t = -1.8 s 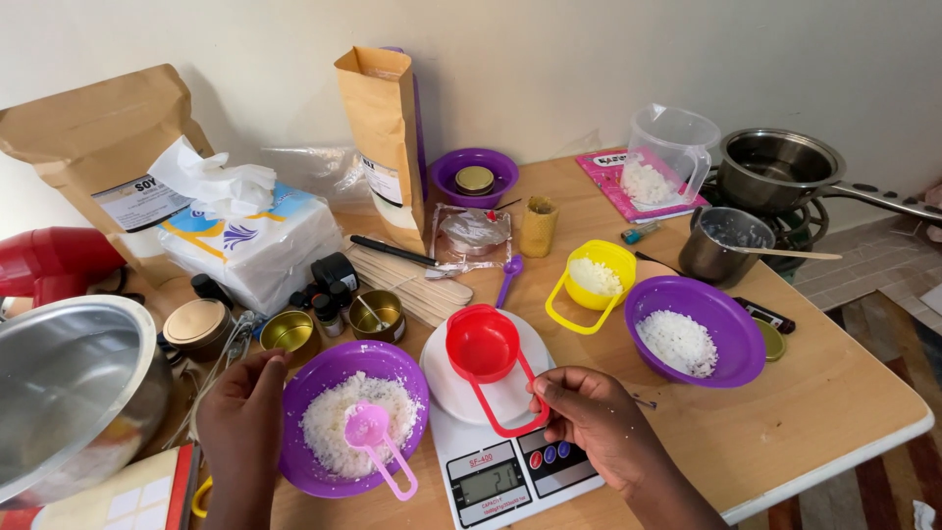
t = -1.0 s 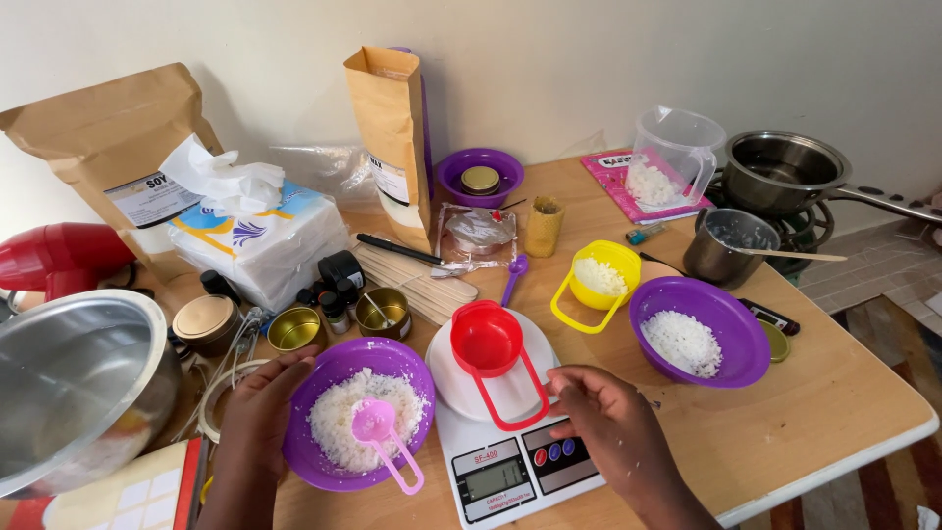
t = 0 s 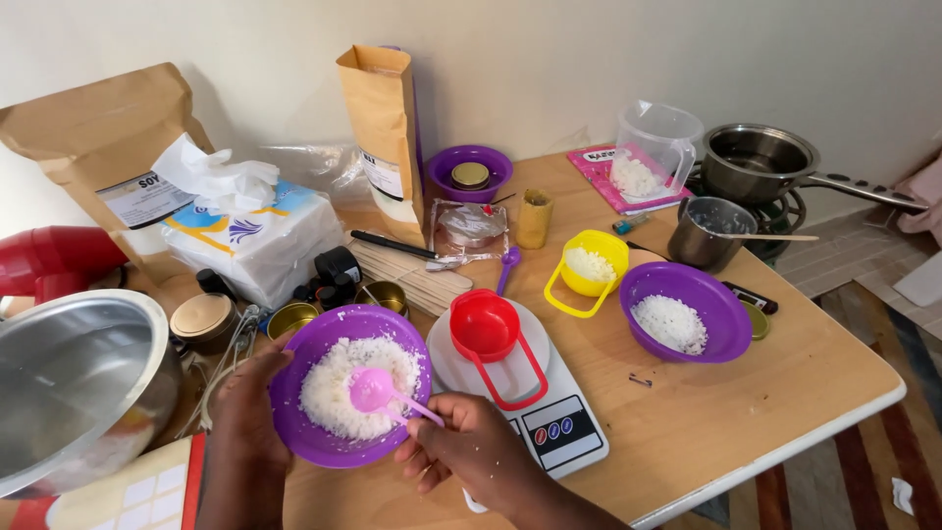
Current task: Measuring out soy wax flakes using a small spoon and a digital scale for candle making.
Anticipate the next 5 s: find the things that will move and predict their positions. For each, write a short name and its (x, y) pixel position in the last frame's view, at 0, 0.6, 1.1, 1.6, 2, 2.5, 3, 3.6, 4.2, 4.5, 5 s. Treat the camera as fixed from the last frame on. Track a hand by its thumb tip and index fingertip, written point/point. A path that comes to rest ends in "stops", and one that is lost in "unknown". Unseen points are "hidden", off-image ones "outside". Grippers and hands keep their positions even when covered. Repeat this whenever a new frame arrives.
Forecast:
purple bowl of wax flakes: (350, 386) (356, 381) (351, 374) (352, 374) (354, 368) (355, 370) (365, 363) (380, 352) (358, 349) stops
pink measuring spoon: (383, 395) (392, 380) (404, 347) (377, 342) (364, 389) (348, 391) (400, 346) (464, 304) (497, 313) (495, 317) (501, 308)
left hand: (290, 356)/(300, 333) (301, 347)/(337, 336) (293, 344)/(317, 330) (294, 345)/(312, 345) (285, 345)/(292, 357) (289, 343)/(296, 349) (298, 343)/(312, 337) (309, 341)/(327, 334) (288, 346)/(308, 338) stops
right hand: (406, 422)/(406, 437) (421, 403)/(418, 416) (444, 377)/(420, 363) (412, 385)/(386, 351) (385, 407)/(352, 388) (394, 386)/(368, 388) (445, 337)/(420, 337) (511, 304)/(499, 305) (536, 312)/(519, 311) (530, 322)/(505, 320) (521, 323)/(505, 305)

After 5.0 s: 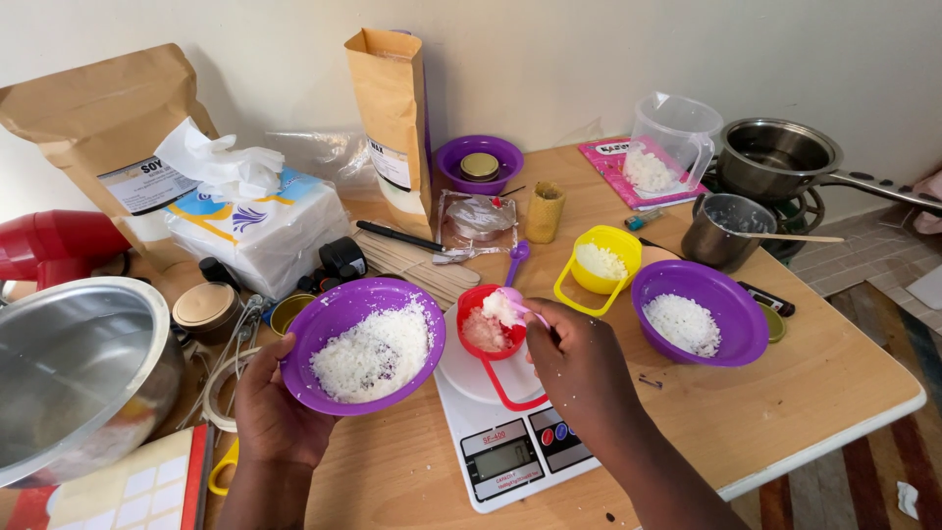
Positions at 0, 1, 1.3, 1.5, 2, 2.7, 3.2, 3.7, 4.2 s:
pink measuring spoon: (511, 305) (508, 294) (508, 296) (508, 294) (502, 297) (506, 294) (528, 291) (366, 402) (366, 402)
right hand: (532, 322)/(515, 303) (533, 328)/(514, 301) (536, 331)/(514, 302) (535, 326)/(516, 301) (536, 333)/(515, 305) (536, 329)/(516, 302) (556, 312)/(541, 281) (519, 362)/(509, 329) (545, 367)/(530, 379)

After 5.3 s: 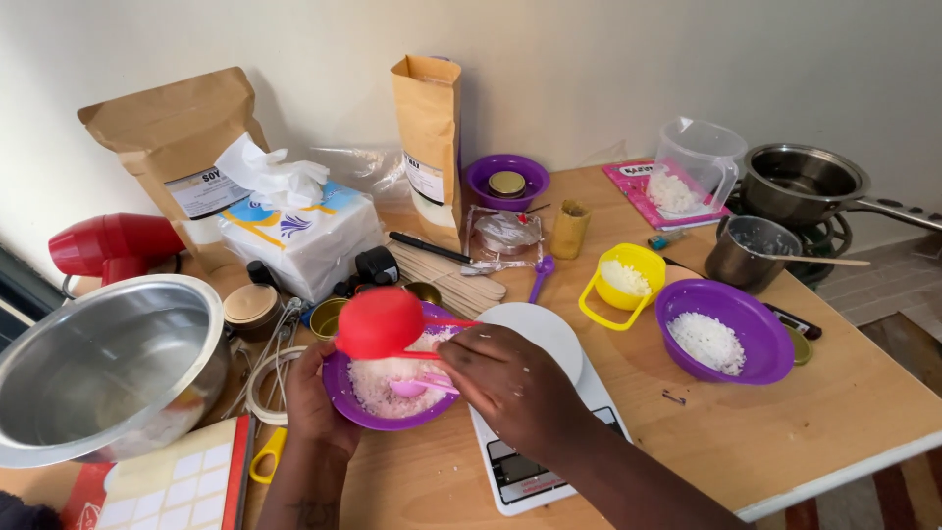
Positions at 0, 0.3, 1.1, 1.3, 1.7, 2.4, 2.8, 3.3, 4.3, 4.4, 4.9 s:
red measuring cup: (383, 324) (378, 331) (432, 298) (439, 316) (402, 303) (388, 325) (387, 329) (462, 295) (524, 331) stops
left hand: (337, 342)/(343, 347) (336, 342)/(343, 343) (336, 343)/(355, 334) (338, 342)/(352, 336) (347, 341)/(362, 329) (345, 346)/(355, 336) (341, 346)/(348, 346) stops
right hand: (444, 366)/(435, 353) (438, 375)/(430, 371) (511, 319)/(495, 325) (521, 325)/(508, 335) (479, 354)/(470, 342) (446, 376)/(437, 359) (449, 375)/(441, 362) (544, 326)/(527, 322) (593, 357)/(572, 365) (607, 350)/(575, 363) (644, 373)/(615, 383)

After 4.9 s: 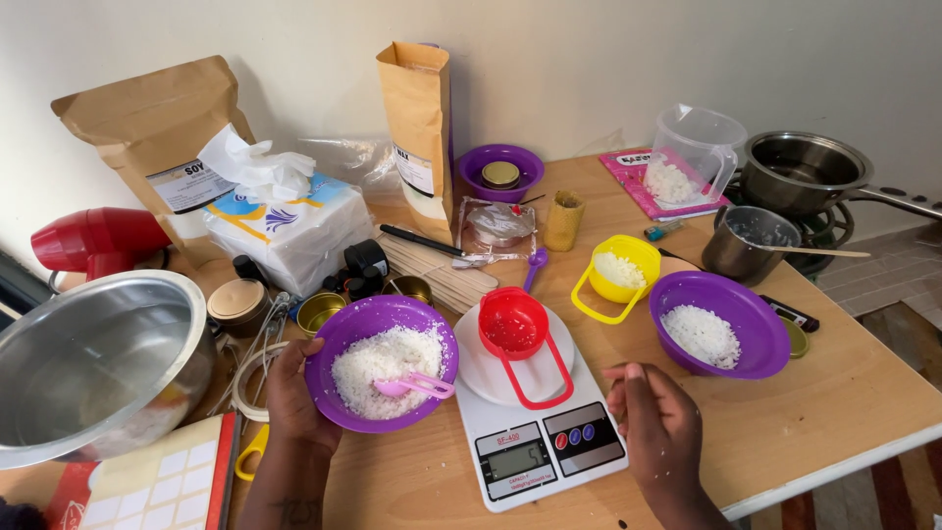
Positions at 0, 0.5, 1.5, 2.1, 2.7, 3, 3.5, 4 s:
right hand: (634, 369)/(605, 379) (634, 427)/(603, 428) (578, 444)/(592, 460) (612, 434)/(599, 440) (627, 429)/(616, 457) (616, 453)/(610, 474) (583, 474)/(577, 486) (582, 401)/(547, 411)

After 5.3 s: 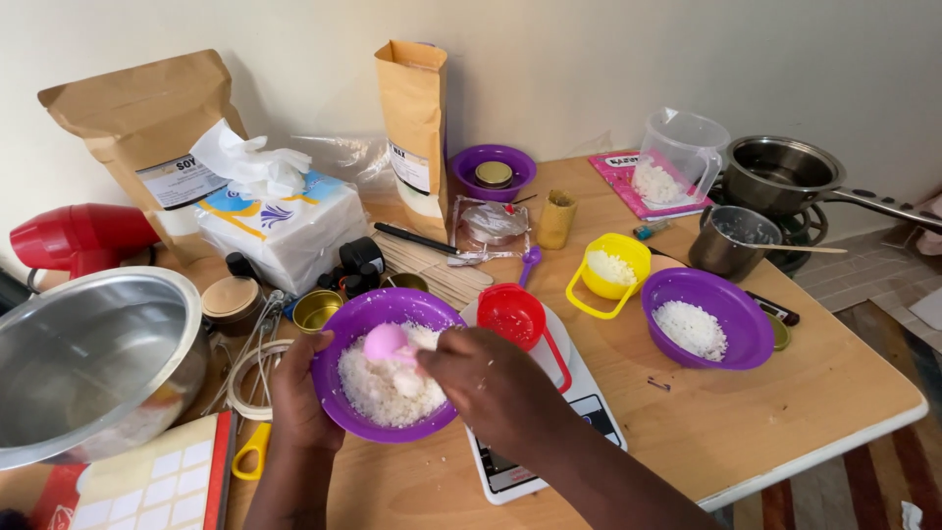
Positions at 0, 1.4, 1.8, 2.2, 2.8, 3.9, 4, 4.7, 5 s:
pink measuring spoon: (391, 346) (391, 361) (458, 324) (515, 297) (523, 310) (518, 322) (516, 322) (515, 295) (516, 298)
left hand: (329, 336)/(341, 336) (323, 344)/(326, 352) (333, 343)/(347, 339) (333, 342)/(344, 337) (317, 340)/(331, 334) stops
right hand: (435, 371)/(413, 356) (457, 354)/(454, 374) (520, 322)/(508, 328) (568, 298)/(560, 307) (564, 312)/(549, 327) (547, 335)/(540, 317) (553, 331)/(545, 315) (554, 322)/(548, 305) (554, 330)/(549, 314)

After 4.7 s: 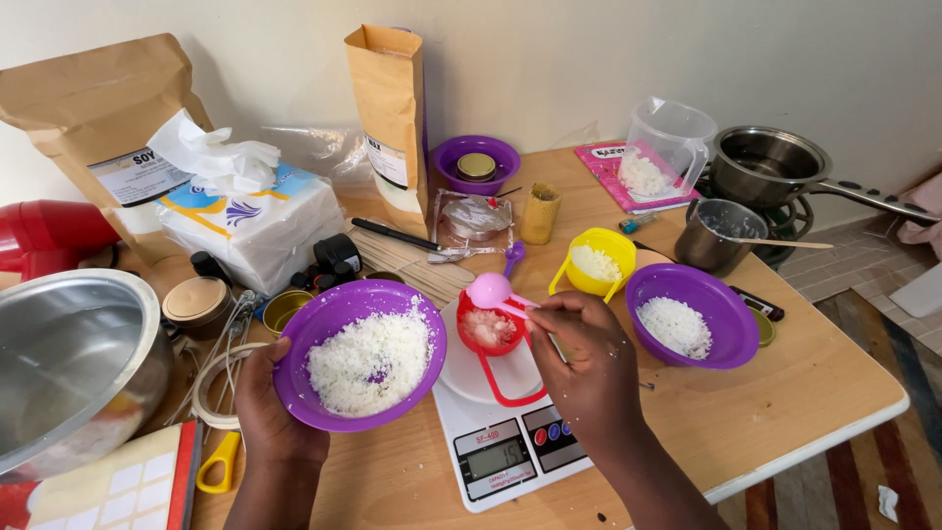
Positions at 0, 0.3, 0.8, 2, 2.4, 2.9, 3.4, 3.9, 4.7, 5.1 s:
purple bowl of wax flakes: (361, 355) (360, 354) (359, 355) (360, 358) (348, 351) (359, 351) (362, 352) (387, 350) (374, 346) (364, 344)
pink measuring spoon: (496, 294) (497, 298) (502, 297) (394, 360) (367, 385) (367, 351) (391, 336) (420, 324) (507, 300) (512, 306)
left hand: (283, 346)/(301, 336) (284, 345)/(300, 338) (284, 344)/(304, 332) (292, 345)/(305, 359) (277, 351)/(288, 366) (283, 347)/(290, 349) (288, 346)/(299, 346) (314, 338)/(326, 331) (304, 338)/(319, 325) (293, 339)/(311, 318)
right hand: (533, 324)/(528, 307) (534, 333)/(529, 316) (535, 327)/(535, 308) (446, 383)/(437, 397) (396, 372)/(386, 379) (414, 335)/(407, 339) (450, 323)/(431, 323) (474, 308)/(462, 308) (553, 294)/(545, 292) (552, 304)/(536, 303)

